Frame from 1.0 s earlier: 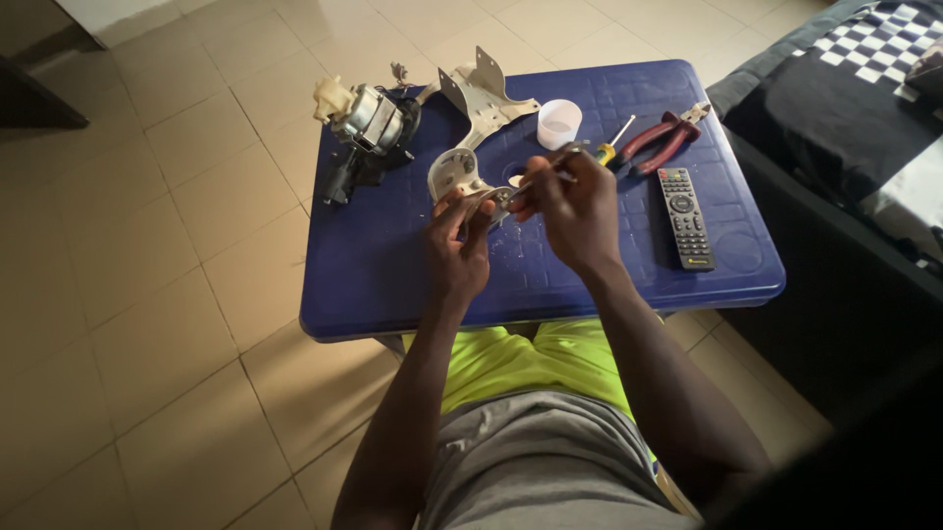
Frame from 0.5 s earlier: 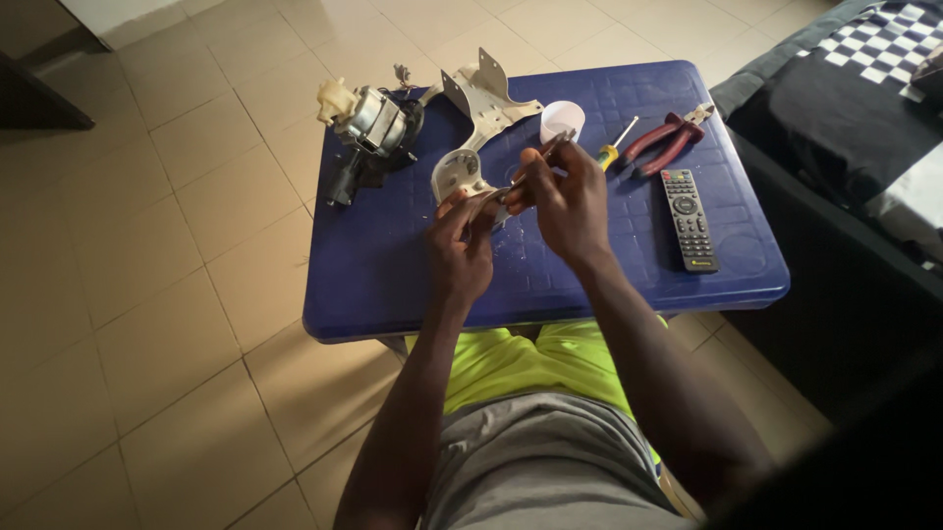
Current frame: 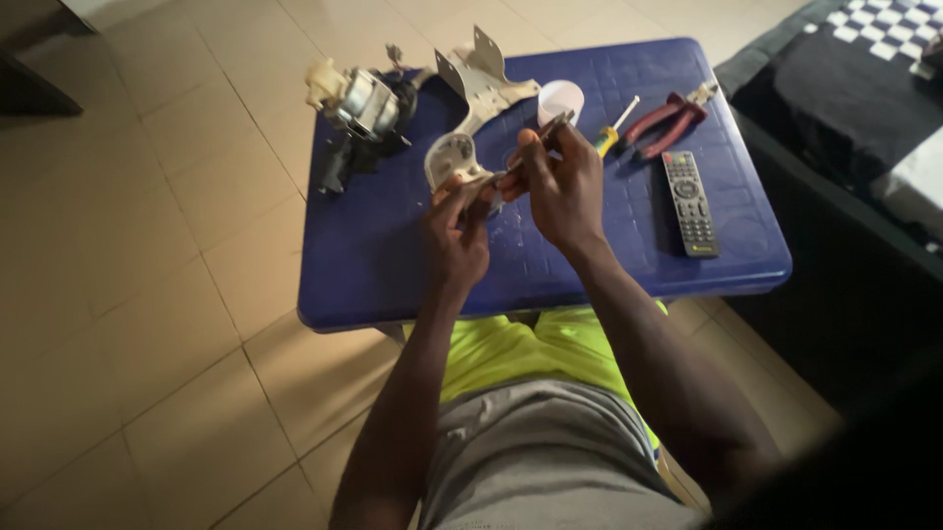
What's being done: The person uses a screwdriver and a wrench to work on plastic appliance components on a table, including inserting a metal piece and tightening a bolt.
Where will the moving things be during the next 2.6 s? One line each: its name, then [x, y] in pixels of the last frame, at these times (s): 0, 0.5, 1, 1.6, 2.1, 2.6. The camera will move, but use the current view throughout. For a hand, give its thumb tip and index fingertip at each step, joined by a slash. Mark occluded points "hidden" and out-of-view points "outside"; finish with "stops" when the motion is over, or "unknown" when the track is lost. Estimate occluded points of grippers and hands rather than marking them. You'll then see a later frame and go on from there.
small silver wrench: [536, 146] [544, 141] [652, 157] [586, 221] stops
white round plastic joint part: [461, 171] [460, 169] [476, 178] [482, 170] stops
left hand: [490, 193]/[494, 181] [487, 186]/[483, 179] [513, 200]/[490, 171] [506, 194]/[487, 177] stops
right hand: [526, 134]/[522, 153] [530, 132]/[519, 149] [638, 137]/[627, 152] [594, 194]/[590, 189] [684, 185]/[687, 187] [675, 193]/[662, 202]

